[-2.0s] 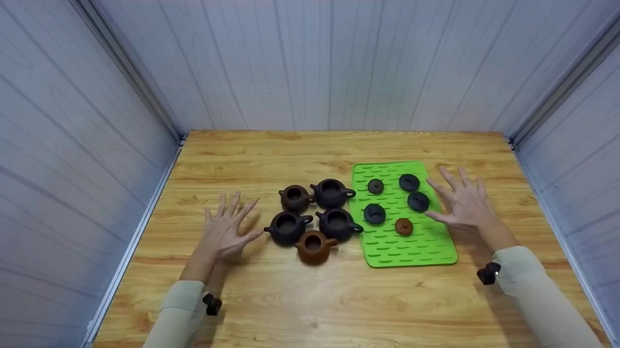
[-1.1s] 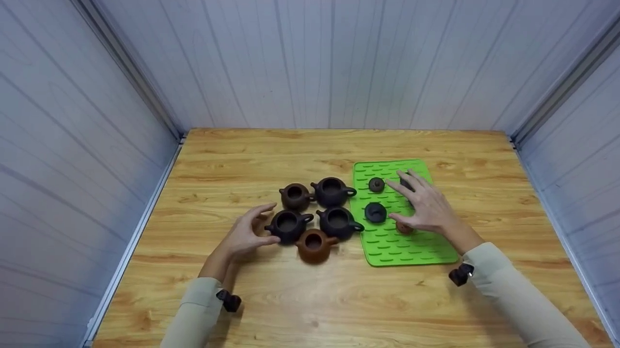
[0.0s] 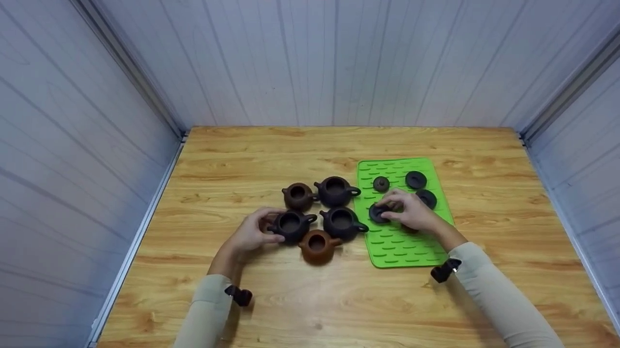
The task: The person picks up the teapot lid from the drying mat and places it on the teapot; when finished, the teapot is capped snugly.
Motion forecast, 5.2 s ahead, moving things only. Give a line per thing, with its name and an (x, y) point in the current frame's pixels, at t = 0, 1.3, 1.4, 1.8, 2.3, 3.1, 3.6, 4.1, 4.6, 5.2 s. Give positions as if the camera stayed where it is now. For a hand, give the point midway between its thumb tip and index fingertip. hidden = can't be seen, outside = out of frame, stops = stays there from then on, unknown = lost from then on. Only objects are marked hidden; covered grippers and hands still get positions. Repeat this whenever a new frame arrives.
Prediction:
black teapot lid: (379, 214) (375, 201) (373, 201) (362, 199) (342, 203) (310, 210) (297, 212) (291, 216) (288, 220) (288, 220)
right hand: (375, 210) (371, 199) (369, 198) (359, 196) (339, 200) (307, 206) (293, 208) (288, 213) (284, 218) (285, 220)

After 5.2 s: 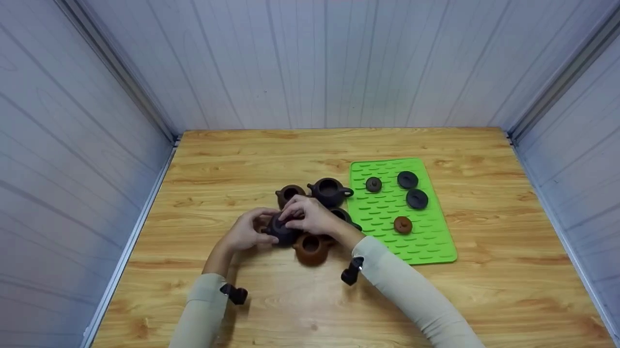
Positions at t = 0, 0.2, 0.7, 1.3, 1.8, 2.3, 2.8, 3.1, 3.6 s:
left hand: (275, 224) (276, 224) (276, 224) (270, 207) (278, 193) (285, 192) stops
right hand: (279, 221) (280, 221) (281, 221) (286, 222) (289, 224) (300, 219) (320, 211) (334, 204) (355, 195)

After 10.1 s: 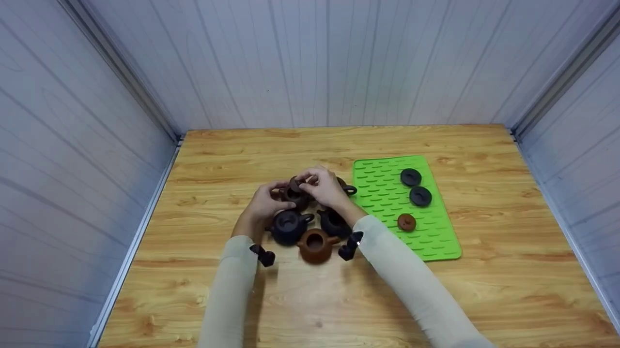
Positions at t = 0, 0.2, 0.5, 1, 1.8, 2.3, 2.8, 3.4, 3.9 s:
left hand: (290, 192) (291, 193) (290, 192) (291, 192) (291, 192) (290, 192) (291, 192) (292, 191) (304, 181)
right hand: (295, 181) (293, 183) (292, 184) (292, 188) (290, 189) (292, 187) (298, 187) (316, 183) (334, 179)

